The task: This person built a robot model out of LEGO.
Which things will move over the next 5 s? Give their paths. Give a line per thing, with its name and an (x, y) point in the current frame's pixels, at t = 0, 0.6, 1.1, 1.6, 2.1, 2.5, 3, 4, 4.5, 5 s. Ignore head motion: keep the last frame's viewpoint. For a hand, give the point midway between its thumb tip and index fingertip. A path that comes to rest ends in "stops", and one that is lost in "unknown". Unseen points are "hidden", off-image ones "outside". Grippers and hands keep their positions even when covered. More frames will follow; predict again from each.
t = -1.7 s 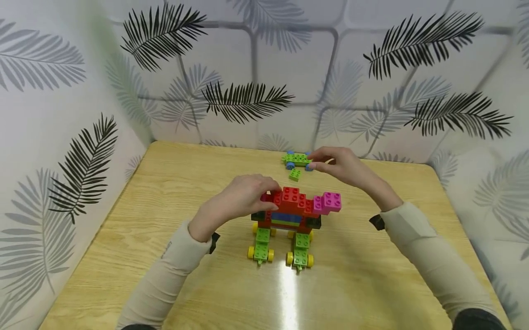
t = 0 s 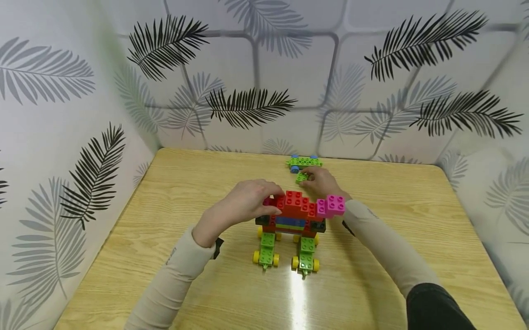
small lime green square brick: (303, 178) (315, 171) (313, 167) (306, 174) (296, 191) (295, 194) stops
right hand: (299, 177) (311, 172) (310, 167) (303, 176) (294, 189) (292, 194) (292, 195) (306, 164) (304, 160) (303, 160)

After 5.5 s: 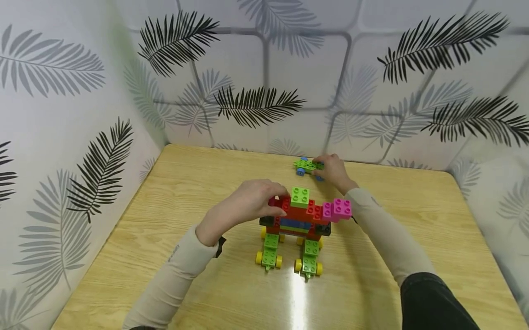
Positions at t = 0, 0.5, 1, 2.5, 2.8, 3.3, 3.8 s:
green car base with blue wheels: (310, 167) (313, 163) (316, 157) (311, 195) (311, 194) (311, 190) (315, 181)
multicolored LEGO robot model: (295, 226) (295, 226) (294, 226) (296, 225) (295, 224) (296, 223) (301, 212)
left hand: (287, 204) (287, 203) (282, 200) (275, 193) (276, 196) (277, 196) (281, 189)
right hand: (310, 167) (313, 163) (317, 158) (299, 192) (300, 193) (299, 190) (303, 178)

